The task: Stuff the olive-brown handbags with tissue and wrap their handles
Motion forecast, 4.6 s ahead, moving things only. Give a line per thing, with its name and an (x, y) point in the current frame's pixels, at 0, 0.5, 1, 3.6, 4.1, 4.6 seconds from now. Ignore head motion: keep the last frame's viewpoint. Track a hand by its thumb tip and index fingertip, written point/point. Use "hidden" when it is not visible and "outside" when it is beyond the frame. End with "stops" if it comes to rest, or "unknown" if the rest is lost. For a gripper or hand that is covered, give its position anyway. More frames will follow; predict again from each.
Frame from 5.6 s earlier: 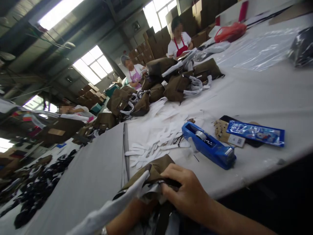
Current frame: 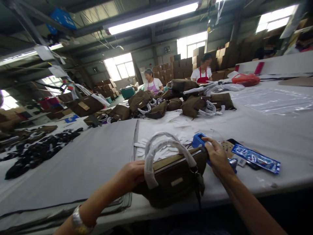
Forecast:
olive-brown handbag with wrapped handles: (171, 178) (169, 180) (172, 184) hidden hidden (143, 162)
white serrated strip: hidden hidden hidden hidden (154, 153) (171, 142)
left hand: (152, 174)/(153, 180) (130, 176)/(133, 179) (137, 183)/(136, 173) unknown

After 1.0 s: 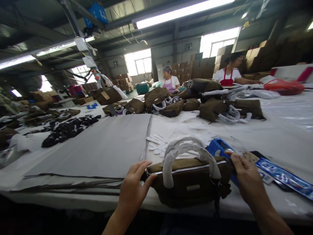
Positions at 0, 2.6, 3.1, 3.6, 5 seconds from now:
olive-brown handbag with wrapped handles: (190, 182) hidden hidden (166, 154) (200, 177)
white serrated strip: hidden hidden (168, 149) (194, 139) (211, 145)

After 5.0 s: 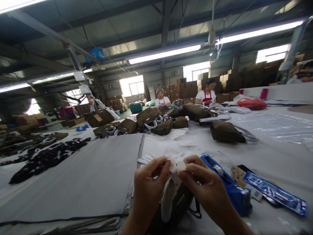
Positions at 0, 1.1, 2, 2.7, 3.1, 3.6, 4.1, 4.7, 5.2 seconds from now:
olive-brown handbag with wrapped handles: (180, 199) (180, 202) (181, 190) (161, 184) (156, 185) (152, 182) (151, 183) (155, 188) (155, 188)
white serrated strip: (177, 166) (180, 169) (189, 175) (146, 189) stops
thin plastic tie: hidden hidden hidden hidden hidden hidden (191, 170) (196, 204) (188, 209)
left hand: (172, 163)/(172, 161) (174, 172)/(175, 161) (177, 180)/(170, 162) (151, 189)/(140, 177) (176, 204)/(168, 190) (170, 196)/(165, 186) (169, 195)/(165, 185) (197, 215)/(199, 213) (187, 213)/(191, 213)
right hand: (177, 176)/(178, 177) (179, 171)/(179, 164) (199, 181)/(195, 174) (187, 197)/(185, 186) (182, 201)/(179, 203) (192, 173)/(195, 176) (191, 170)/(191, 172) (199, 193)/(196, 190) (193, 215)/(187, 210)

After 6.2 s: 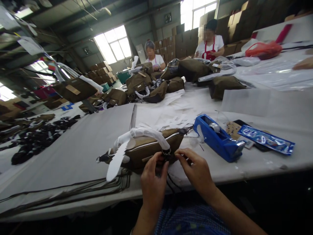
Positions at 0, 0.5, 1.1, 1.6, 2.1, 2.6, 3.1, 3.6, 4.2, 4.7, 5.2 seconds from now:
white tissue sheet: hidden hidden hidden hidden hidden hidden hidden hidden (169, 112) (168, 112) (181, 97)
left hand: (165, 163)/(160, 154) (165, 162)/(161, 153) (162, 157)/(163, 156) (156, 154)/(156, 155) (170, 159)/(169, 154) (174, 160)/(178, 157) (174, 161)/(178, 161) (172, 160)/(177, 162) (173, 160)/(176, 156) unknown
right hand: (177, 155)/(174, 155) (176, 155)/(174, 156) (176, 152)/(172, 150) (197, 155)/(195, 151) (183, 157)/(181, 154) (180, 157)/(180, 154) (178, 157)/(178, 157) (178, 158)/(176, 158) (185, 146)/(181, 143) (164, 115)/(166, 112) (186, 94)/(183, 96)

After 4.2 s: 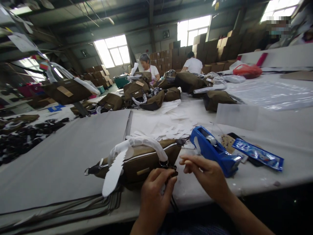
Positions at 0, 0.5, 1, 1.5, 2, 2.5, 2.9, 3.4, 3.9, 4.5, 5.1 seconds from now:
olive-brown handbag with wrapped handles: (138, 164) (137, 165) (136, 166) (139, 177) stops
white tissue sheet: (169, 124) (165, 122) (182, 111) outside (191, 220) (177, 209) (189, 215) (176, 199) (178, 221) (173, 211) (164, 198)
right hand: (185, 162)/(181, 157) (161, 124)/(163, 121) (187, 108)/(183, 109) (300, 215)/(264, 168) (190, 190)/(185, 185) (182, 188)/(177, 182) (184, 193)/(180, 193) (171, 187)/(167, 179) (173, 186)/(164, 173) (193, 174)/(177, 176) (165, 188)/(171, 194)

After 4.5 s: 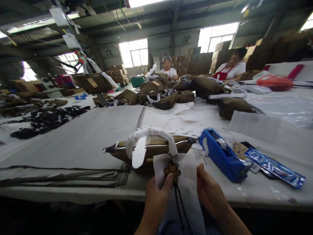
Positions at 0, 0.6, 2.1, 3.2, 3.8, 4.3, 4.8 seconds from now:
white tissue sheet: (177, 189) (171, 176) (167, 183) hidden hidden (168, 175) (167, 177)
piece of clear tape: hidden hidden hidden (244, 155) (249, 170) (217, 185) (171, 159)
left hand: (173, 173)/(173, 178) (166, 176)/(164, 160) (173, 174)/(169, 175) unknown
right hand: (199, 165)/(183, 166) (171, 171)/(175, 179) (178, 171)/(176, 177) (260, 159)/(252, 160) (249, 169)/(244, 174) (221, 185)/(219, 191) (167, 160)/(175, 171)

